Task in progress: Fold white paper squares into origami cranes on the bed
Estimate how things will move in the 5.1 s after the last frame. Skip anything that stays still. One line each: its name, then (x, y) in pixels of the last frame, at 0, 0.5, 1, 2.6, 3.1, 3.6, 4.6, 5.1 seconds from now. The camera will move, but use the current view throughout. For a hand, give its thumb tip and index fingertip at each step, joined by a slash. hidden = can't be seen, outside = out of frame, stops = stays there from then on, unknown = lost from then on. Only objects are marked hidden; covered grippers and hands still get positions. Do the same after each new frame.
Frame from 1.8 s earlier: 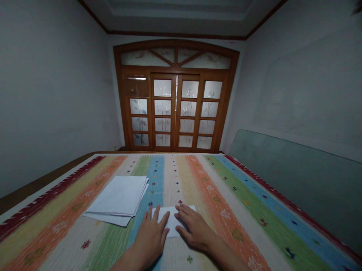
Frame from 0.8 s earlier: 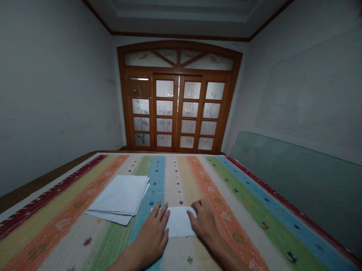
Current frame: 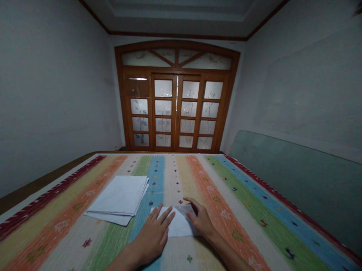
folded white origami paper: (176, 221) (173, 222) (172, 225) (169, 221) (169, 223) (167, 224) (172, 224) (169, 221)
left hand: (164, 229)/(177, 214) (165, 229)/(173, 211) (171, 220)/(174, 211) unknown
right hand: (187, 214)/(181, 201) (179, 234)/(173, 223) (181, 230)/(173, 224) (179, 229)/(176, 223) (179, 228)/(175, 223) (180, 228)/(174, 223) (175, 232)/(172, 210) (175, 234)/(172, 211)

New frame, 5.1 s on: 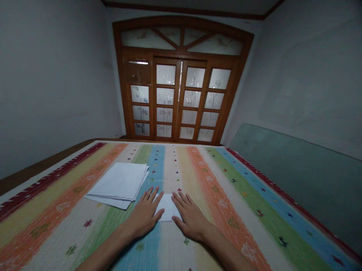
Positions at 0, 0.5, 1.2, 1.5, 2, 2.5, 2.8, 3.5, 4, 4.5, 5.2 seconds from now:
folded white origami paper: (167, 207) (165, 207) (170, 209) (170, 209) (167, 207) (166, 209) (168, 208) (169, 204) (171, 199) (171, 199) (172, 197)
left hand: (162, 209)/(164, 193) (155, 203)/(155, 196) (154, 218)/(171, 209) (155, 217)/(170, 207) (160, 202)/(162, 194) (159, 204)/(163, 201) (155, 205)/(161, 201) (145, 212)/(162, 205) (158, 207)/(162, 203) (156, 205)/(162, 202) (167, 224)/(177, 208)
right hand: (173, 219)/(171, 198) (172, 219)/(171, 198) (173, 219)/(171, 198) (173, 221)/(172, 198) (178, 211)/(172, 195) (188, 202)/(180, 200) (188, 205)/(179, 205) (182, 213)/(178, 210) (180, 205)/(178, 208) (182, 206)/(177, 208) (185, 212)/(172, 198)

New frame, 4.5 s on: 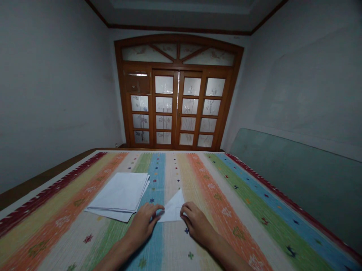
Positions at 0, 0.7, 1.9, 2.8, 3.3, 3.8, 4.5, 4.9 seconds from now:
folded white origami paper: (173, 209) (174, 206) (175, 206) (169, 211) (169, 214) (164, 215) (159, 216) (159, 218)
left hand: (158, 216)/(164, 212) (170, 236)/(180, 218) (172, 238)/(178, 216) (162, 219)/(164, 208) (164, 221)/(169, 209) (161, 206)/(167, 207) (161, 210)/(161, 195) (161, 207)/(160, 205)
right hand: (185, 216)/(180, 219) (188, 223)/(174, 209) (177, 209)/(178, 192) (176, 212)/(170, 200) (175, 209)/(171, 203) (172, 209)/(168, 208) (171, 211)/(167, 211) (171, 215)/(165, 214)

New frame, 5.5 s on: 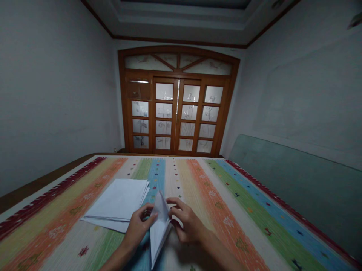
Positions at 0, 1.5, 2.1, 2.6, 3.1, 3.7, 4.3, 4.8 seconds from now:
left hand: (160, 214)/(159, 212) (153, 226)/(162, 211) (151, 216)/(156, 211) (152, 214)/(155, 211) (145, 221)/(154, 218) (159, 231)/(166, 213) stops
right hand: (175, 225)/(168, 222) (172, 224)/(166, 226) (178, 221)/(170, 221) (173, 220)/(171, 210) (178, 230)/(167, 225) (173, 228)/(166, 226) (176, 229)/(170, 231) (183, 236)/(168, 223)

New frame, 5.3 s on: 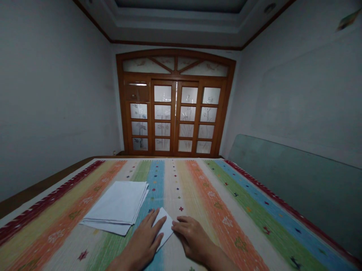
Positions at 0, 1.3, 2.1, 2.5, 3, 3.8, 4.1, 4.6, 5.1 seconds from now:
folded white origami paper: (164, 227) (172, 225) (171, 227) (170, 225) (171, 226) (173, 230) (172, 231) stops
left hand: (160, 234)/(167, 219) (164, 235)/(168, 228) (163, 233)/(168, 235) (155, 228)/(162, 232) (160, 239)/(162, 236) (163, 236)/(169, 234) (160, 230)/(167, 230) (160, 224)/(165, 222) (159, 222)/(163, 218)
right hand: (180, 239)/(170, 231) (177, 245)/(175, 235) (180, 241)/(175, 237) (180, 245)/(174, 233) (179, 247)/(173, 230) (178, 235)/(177, 235) (174, 249)/(174, 226) (183, 222)/(179, 221) (181, 218)/(179, 218)

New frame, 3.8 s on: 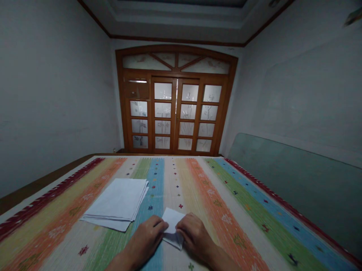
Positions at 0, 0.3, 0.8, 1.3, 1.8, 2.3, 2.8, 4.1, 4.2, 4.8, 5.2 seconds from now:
folded white origami paper: (173, 227) (172, 228) (171, 231) (170, 230) (171, 231) (171, 229) (171, 229) (171, 233) stops
left hand: (163, 233)/(169, 230) (160, 227)/(166, 226) (160, 221)/(165, 219) (159, 219)/(163, 215) (156, 224)/(164, 216) (163, 216)/(165, 209) (164, 222)/(167, 218) (159, 226)/(166, 216) (159, 227)/(167, 224) (164, 235)/(172, 236) (166, 248)/(171, 232)
right hand: (178, 231)/(176, 232) (174, 245)/(174, 223) (183, 219)/(178, 218) (181, 216)/(178, 215) (183, 217)/(178, 217) (183, 218)/(177, 212) (181, 219)/(177, 218) (181, 226)/(175, 218) (181, 227)/(174, 219) (180, 230)/(172, 229) (176, 238)/(173, 229)

